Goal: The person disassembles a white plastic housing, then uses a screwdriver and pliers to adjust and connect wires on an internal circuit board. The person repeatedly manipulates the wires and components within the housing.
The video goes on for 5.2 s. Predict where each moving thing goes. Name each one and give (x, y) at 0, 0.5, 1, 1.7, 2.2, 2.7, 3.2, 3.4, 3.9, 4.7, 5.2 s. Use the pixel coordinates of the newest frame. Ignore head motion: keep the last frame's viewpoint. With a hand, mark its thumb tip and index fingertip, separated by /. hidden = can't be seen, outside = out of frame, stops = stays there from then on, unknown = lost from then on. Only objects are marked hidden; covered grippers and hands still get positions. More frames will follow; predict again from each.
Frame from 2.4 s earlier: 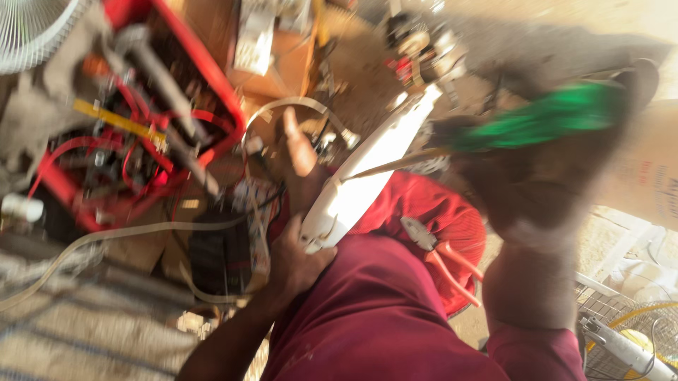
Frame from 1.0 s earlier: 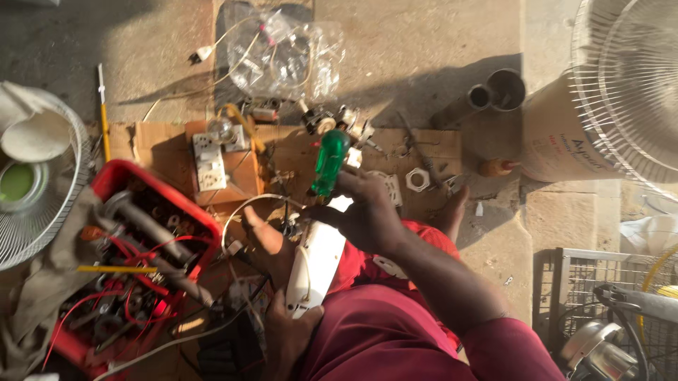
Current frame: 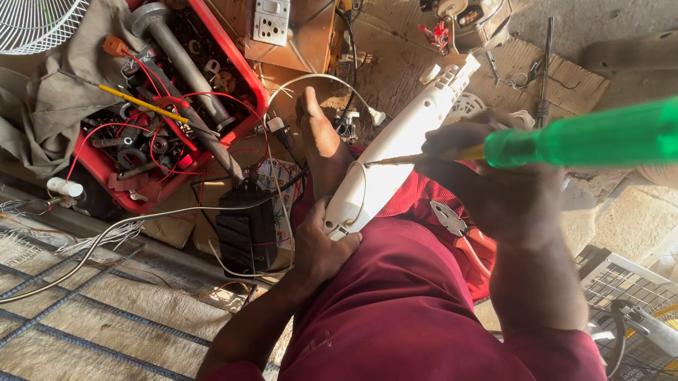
green-handled screwdriver: (487, 150) (553, 145) (653, 117) (558, 124) (485, 228) (462, 248) (434, 235) (403, 203) (380, 191) (370, 171) (329, 217)
white plastic fan column housing: (394, 148) (393, 143) (389, 137) (396, 130) (387, 133) (388, 134) (386, 135) (384, 136) (380, 132) (372, 142) (341, 174)
left hand: (359, 235)/(338, 200) (355, 229)/(332, 193) (345, 214)/(324, 177) (352, 209)/(328, 171) (348, 211)/(307, 168) (352, 212)/(310, 169) (345, 208)/(307, 165) (343, 207)/(308, 163) (340, 203)/(314, 164) (337, 205)/(308, 165) (339, 203)/(308, 165)
right hand: (425, 166)/(432, 142) (536, 158)/(568, 131) (600, 104)/(635, 100) (548, 94)/(591, 51) (519, 204)/(540, 174) (518, 256)/(522, 238) (532, 268)/(514, 251) (543, 263)/(513, 244) (563, 197)/(485, 207) (480, 140)/(452, 129) (363, 156)/(381, 127)

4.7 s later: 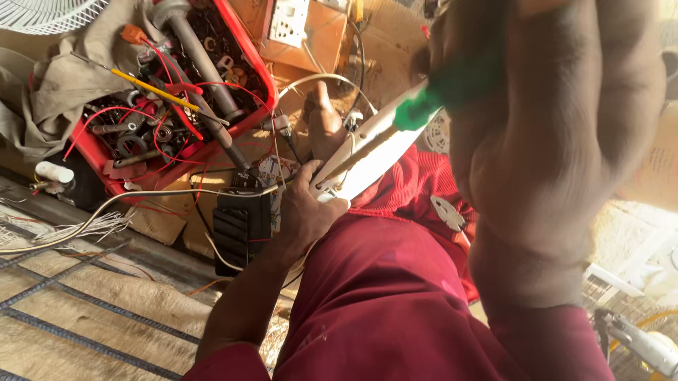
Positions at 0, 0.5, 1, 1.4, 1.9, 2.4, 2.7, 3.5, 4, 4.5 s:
green-handled screwdriver: (403, 121) (373, 168) (410, 119) (415, 118) (395, 125) (388, 132) (391, 118) (382, 124) (404, 149) (636, 132)
white plastic fan column housing: (379, 143) (348, 171) (369, 153) (379, 144) (369, 162) (362, 167) (373, 150) (381, 144) (377, 130) (395, 135)
right hand: (504, 84)/(476, 87) (396, 110)/(410, 93) (336, 153)/(351, 105) (345, 156)/(357, 119) (350, 154)/(352, 128) (346, 162)/(342, 136) (346, 152)/(347, 116) (348, 167)/(350, 116) (360, 172)/(362, 143) (542, 150)/(584, 115)

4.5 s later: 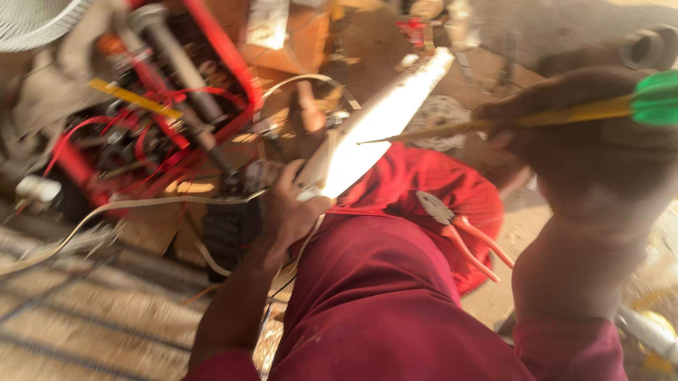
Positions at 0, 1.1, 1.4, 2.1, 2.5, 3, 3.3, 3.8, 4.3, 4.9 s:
green-handled screwdriver: (572, 113) (612, 135) outside (482, 231) (474, 232) (462, 235) stops
white plastic fan column housing: (371, 129) (378, 122) (375, 126) (433, 107) (409, 115) (409, 122) (409, 118) (405, 111) (402, 109) (398, 107)
white cover panel with switch board: hidden hidden hidden (417, 148) (405, 147) (405, 169) (411, 165) (421, 164) (421, 157) (420, 154)
left hand: (328, 199)/(302, 160) (328, 197)/(304, 147) (326, 203)/(316, 167) (386, 172)/(358, 172) (385, 165)/(359, 180) (387, 168)/(358, 191) (383, 151)/(360, 178) (379, 135)/(367, 168) (369, 137)/(359, 169) (360, 138)/(350, 170)
right hand: (501, 135)/(535, 97) (565, 120)/(582, 119) outside (457, 182)/(439, 170) (422, 136)/(388, 126) (411, 136)/(386, 134) (434, 164)/(395, 157) (448, 181)/(397, 159) (444, 186)/(396, 155) (442, 194)/(395, 158)

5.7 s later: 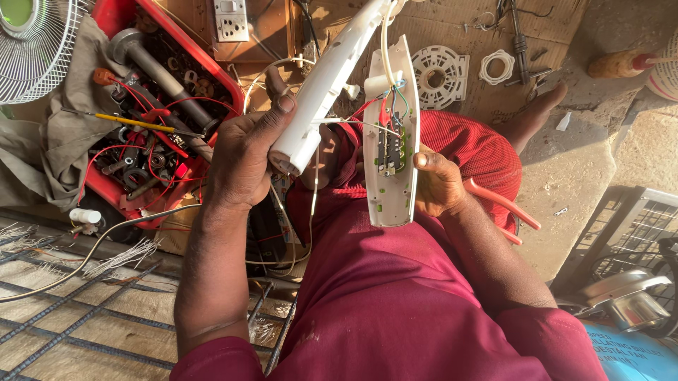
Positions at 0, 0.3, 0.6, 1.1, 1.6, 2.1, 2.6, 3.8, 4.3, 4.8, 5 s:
white plastic fan column housing: (328, 79) (331, 80) (334, 89) (342, 108) (355, 92) stops
white cover panel with switch board: (391, 132) (390, 135) (393, 131) (402, 121) (403, 122) (400, 124) (384, 138) (392, 134) stops
thin white wire: (362, 123) (362, 123) (362, 123) (362, 123) (372, 148) (384, 153) (371, 147) (397, 163) (403, 165) (394, 161) (387, 153)
left hand: (282, 105)/(301, 129) (284, 109)/(302, 132) (292, 128)/(305, 141) (313, 168)/(310, 174) (377, 160)/(363, 132) (375, 154)/(376, 157) (369, 140)/(373, 136) (382, 158)/(379, 167) (384, 164)/(390, 159) (380, 163)/(392, 162) (386, 161)/(387, 152)
right hand: (419, 159)/(375, 140) (421, 161)/(378, 146) (408, 175)/(376, 141) (394, 182)/(381, 125) (399, 181)/(385, 131) (392, 180)/(386, 128) (388, 172)/(378, 159) (396, 167)/(396, 161) (400, 170)/(399, 173) (439, 176)/(431, 174) (488, 185)/(514, 171)

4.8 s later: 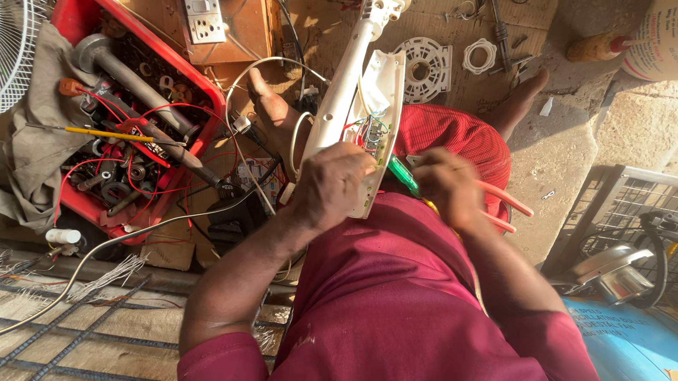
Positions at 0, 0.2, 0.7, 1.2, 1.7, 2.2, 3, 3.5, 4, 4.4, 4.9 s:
red-handled pliers: (489, 198) (489, 198) (457, 184) (484, 161) (380, 158) (369, 157) (371, 166) (375, 171) (398, 150) (521, 132) (460, 179)
white cover panel with switch board: (375, 132) (372, 133) (374, 133) (368, 135) (364, 143) (364, 144) (365, 144) (368, 142) (364, 147) (372, 140) (374, 141)
thin white wire: (374, 166) (372, 161) (362, 139) (355, 135) (356, 132) (348, 127) (348, 133) (343, 131) (347, 133) (363, 127) (365, 143)
left hand: (364, 164)/(376, 162) (370, 162)/(371, 153) (355, 140)/(359, 135) (343, 135)/(349, 131) (344, 133)/(348, 130) (346, 135)/(350, 134) (339, 139)/(344, 148) (336, 139)/(343, 149) (330, 142)/(343, 149) (349, 148)/(357, 148) (357, 155)/(368, 146)
right hand: (425, 172)/(416, 170) (473, 177)/(497, 162) (483, 208)/(484, 204) (505, 216)/(487, 194) (401, 201)/(401, 188) (390, 202)/(393, 191) (398, 200)/(401, 215) (412, 196)/(409, 212) (427, 184)/(409, 193) (516, 181)/(501, 170) (480, 176)/(505, 139)

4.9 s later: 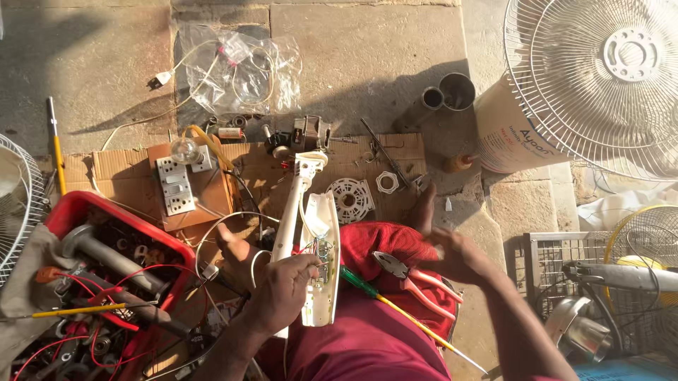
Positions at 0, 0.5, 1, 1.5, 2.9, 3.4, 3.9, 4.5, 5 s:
white cover panel with switch board: (322, 257) (331, 259) (335, 256) (331, 250) (308, 236) (309, 248) stops
thin white wire: (318, 262) (326, 263) (327, 266) (323, 261) (311, 247) (306, 261) stops
left hand: (312, 270)/(319, 262) (319, 272)/(324, 265) (322, 270)/(320, 265) (319, 269)/(313, 260) (303, 256)/(305, 248) (297, 264)/(298, 265) (298, 268)/(298, 267) stops
right hand: (413, 268)/(419, 237) (334, 275)/(329, 263) (335, 267)/(343, 268) (332, 260)/(340, 267) (339, 251)/(335, 252) (323, 279)/(314, 275) (321, 284)/(313, 277) (320, 285)/(310, 277) (314, 291)/(317, 275)

